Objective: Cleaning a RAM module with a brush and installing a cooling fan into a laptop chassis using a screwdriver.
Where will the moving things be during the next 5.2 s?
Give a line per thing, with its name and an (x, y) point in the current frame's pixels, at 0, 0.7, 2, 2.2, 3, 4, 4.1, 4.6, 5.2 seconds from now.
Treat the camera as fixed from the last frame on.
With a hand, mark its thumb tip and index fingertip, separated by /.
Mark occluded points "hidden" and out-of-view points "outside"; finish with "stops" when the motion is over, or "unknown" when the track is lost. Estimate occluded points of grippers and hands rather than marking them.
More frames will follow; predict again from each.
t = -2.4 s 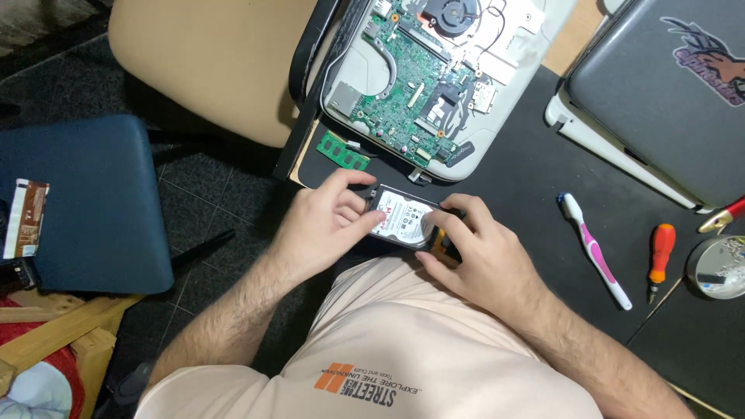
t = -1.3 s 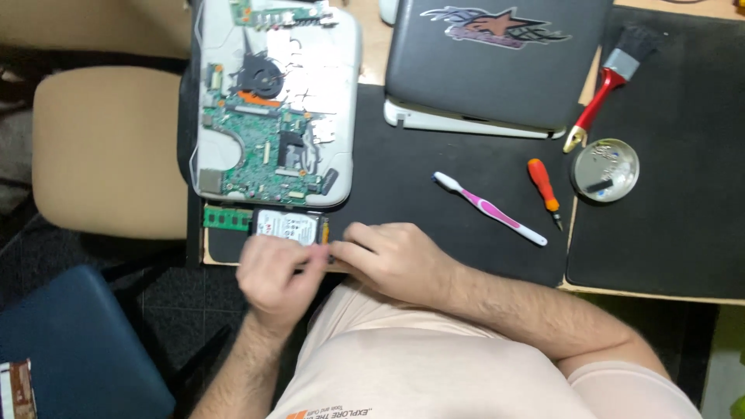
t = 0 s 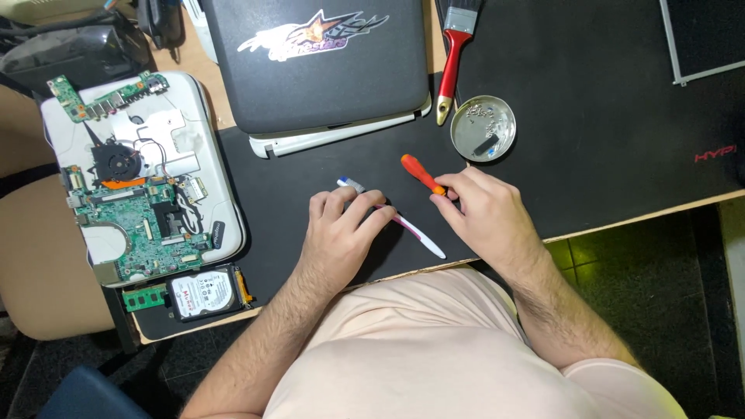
orange-handled screwdriver: (424, 177) (519, 74) stops
pink and white toothbrush: (398, 219) (402, 229) (512, 34) stops
black laptop chassis with sticker: (324, 56) (324, 56) (325, 43) (328, 44) (375, 221) (373, 206) (374, 206) (365, 195) (362, 196)
left hand: (381, 217)/(390, 211) (382, 214)/(383, 226) (309, 99)/(229, 70) (291, 100)/(236, 72) (307, 327)/(291, 285) (319, 297)/(311, 259) (319, 297)/(311, 260) (193, 96)/(222, 92) (166, 41)/(169, 76)
right hand: (441, 194)/(437, 182) (472, 161)/(473, 163) (398, 83)/(417, 6) (405, 84)/(417, 4) (453, 265)/(468, 194) (443, 271)/(465, 194) (440, 268)/(456, 203) stops

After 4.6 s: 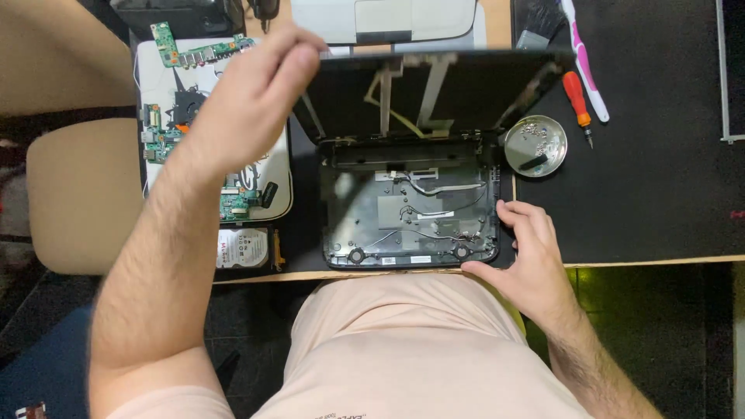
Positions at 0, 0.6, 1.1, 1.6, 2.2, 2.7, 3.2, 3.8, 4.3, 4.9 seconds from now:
black cooling fan: (186, 108) (186, 108) (186, 108) (186, 108) (197, 109) (171, 99) (177, 181) (350, 217) (345, 227) (357, 208)
silver metal heatsink plate: (242, 103) (242, 103) (242, 103) (242, 103) (236, 92) (226, 86) (304, 133) (444, 220) (458, 218) (437, 209)
left hand: (310, 51)/(325, 56) (292, 1)/(283, 33) (139, 160)/(137, 173) (189, 125)/(177, 90) (206, 136)/(186, 93) (176, 115)/(156, 73) (199, 184)/(205, 144) (331, 213)/(365, 200) (346, 226)/(352, 219) (349, 198)/(326, 163)
right hand: (466, 269)/(497, 209) (466, 271)/(498, 205) (406, 237)/(408, 203) (241, 115)/(246, 94) (270, 143)/(236, 78) (258, 129)/(215, 62) (341, 185)/(320, 113) (474, 259)/(459, 212) (475, 247)/(469, 207) (447, 242)/(442, 221)

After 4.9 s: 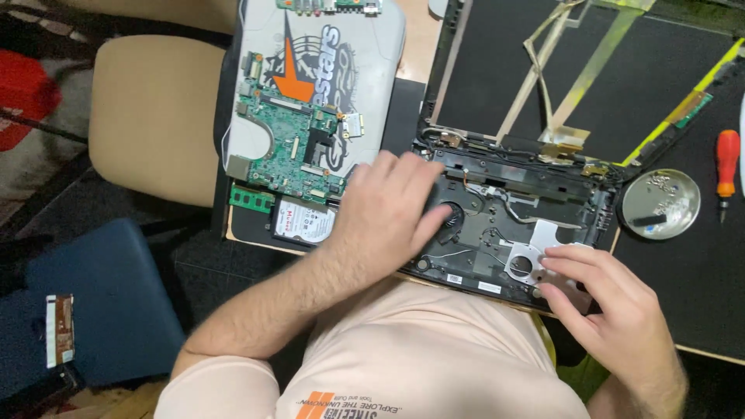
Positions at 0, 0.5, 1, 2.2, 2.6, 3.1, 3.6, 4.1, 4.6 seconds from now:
black cooling fan: (448, 221) (446, 218) (446, 218) (446, 218) (446, 218) (451, 217) (450, 223) (471, 237) (490, 248)
silver metal heatsink plate: (541, 250) (551, 248) (565, 260) (565, 260) (565, 260) (565, 260) (566, 260) (594, 267) (551, 238)
left hand: (449, 211)/(437, 169) (313, 58)/(303, 49) (400, 149)/(394, 154) (504, 281)/(505, 294) (501, 286)/(512, 290) (461, 240)/(448, 201) (437, 236)/(463, 207) (473, 246)/(486, 216) (485, 269)/(502, 229)
right hand: (544, 290)/(546, 266) (534, 280)/(533, 270) (688, 248)/(687, 251) (520, 291)/(531, 286) (536, 286)/(544, 294) (636, 271)/(629, 271) (565, 302)/(593, 287) (612, 285)/(618, 291) (572, 207)/(574, 191)

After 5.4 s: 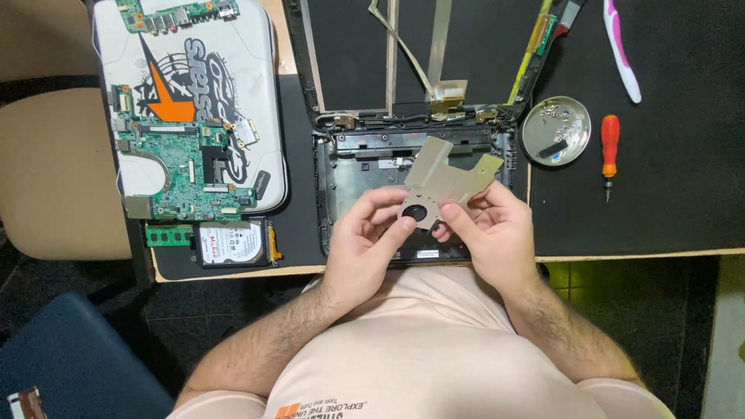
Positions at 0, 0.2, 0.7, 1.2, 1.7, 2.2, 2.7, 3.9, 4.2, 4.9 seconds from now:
silver metal heatsink plate: (446, 183) (447, 177) (448, 169) (449, 167) (444, 167) (446, 162) (448, 161) (433, 168) stops
left hand: (409, 218)/(406, 189) (415, 236)/(409, 191) (414, 235)/(408, 190) (413, 231)/(406, 191) (413, 232)/(405, 189) (415, 236)/(407, 192) (411, 230)/(402, 187) (403, 224)/(396, 192) stops
right hand: (446, 206)/(450, 196) (446, 203)/(452, 196) (459, 195)/(462, 198) (461, 193)/(463, 199) (456, 192)/(461, 201) (462, 183)/(462, 194) (464, 189)/(464, 199) (438, 207)/(458, 200) (438, 207)/(456, 200) (435, 213)/(450, 198)

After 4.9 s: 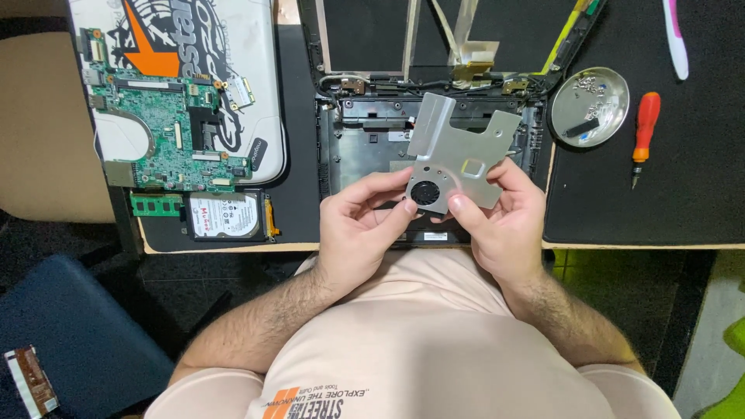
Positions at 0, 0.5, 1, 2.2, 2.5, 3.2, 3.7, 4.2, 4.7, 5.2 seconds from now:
black cooling fan: (425, 193) (422, 190) (425, 198) (411, 205) (410, 206) (411, 206) (411, 205) (409, 204) (410, 208) (438, 197)
silver metal heatsink plate: (458, 149) (451, 147) (449, 155) (435, 163) (433, 163) (431, 163) (435, 161) (430, 160) (432, 163) (462, 150)
left hand: (412, 205)/(409, 172) (411, 204)/(406, 171) (416, 210)/(409, 172) (432, 203)/(429, 196) (432, 203)/(428, 198) (432, 204)/(429, 199) (433, 203)/(430, 199) (431, 202)/(428, 203) (431, 205)/(429, 202) (425, 229)/(431, 199)
right hand: (449, 195)/(466, 178) (442, 205)/(455, 179) (440, 209)/(472, 164) (434, 217)/(460, 173) (449, 207)/(469, 176) (463, 197)/(475, 179) (461, 197)/(475, 182) (453, 204)/(472, 175) (437, 212)/(472, 175) (457, 201)/(501, 159)

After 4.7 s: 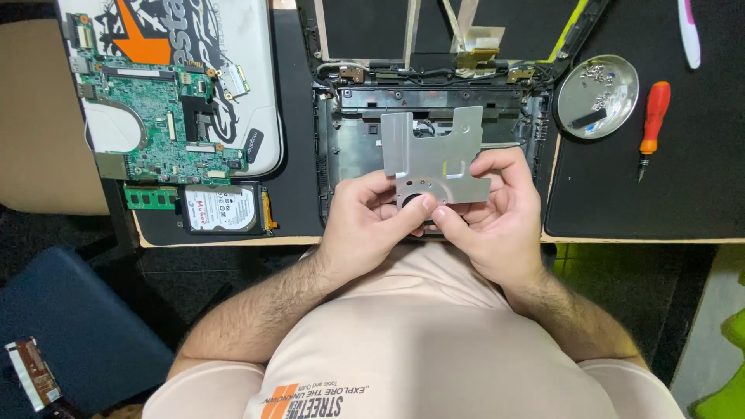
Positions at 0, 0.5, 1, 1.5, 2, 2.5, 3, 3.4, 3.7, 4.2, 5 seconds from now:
black cooling fan: (411, 203) (440, 192) (441, 193) (436, 196) (436, 197) (436, 195) (434, 197) (418, 204) (416, 203) (404, 200) (416, 215)
silver metal heatsink plate: (434, 156) (466, 143) (466, 144) (462, 149) (462, 149) (461, 146) (459, 147) (442, 157) (440, 157) (428, 159) (450, 177)
left hand: (433, 200)/(430, 196) (427, 224)/(433, 194) (425, 220)/(431, 201) (419, 214)/(426, 212) (422, 216)/(428, 208) (422, 216)/(425, 212) (420, 216)/(422, 212) (433, 203)/(431, 202) (435, 197)/(432, 202) (427, 191)/(426, 195) (438, 212)/(441, 202)
right hand: (439, 206)/(476, 168) (460, 195)/(505, 152) (456, 197)/(508, 156) (453, 199)/(505, 159) (452, 201)/(504, 158) (453, 200)/(503, 159) (454, 200)/(501, 159) (443, 207)/(485, 165) (440, 206)/(483, 165) (565, 166)/(578, 153) (565, 183)/(556, 191)

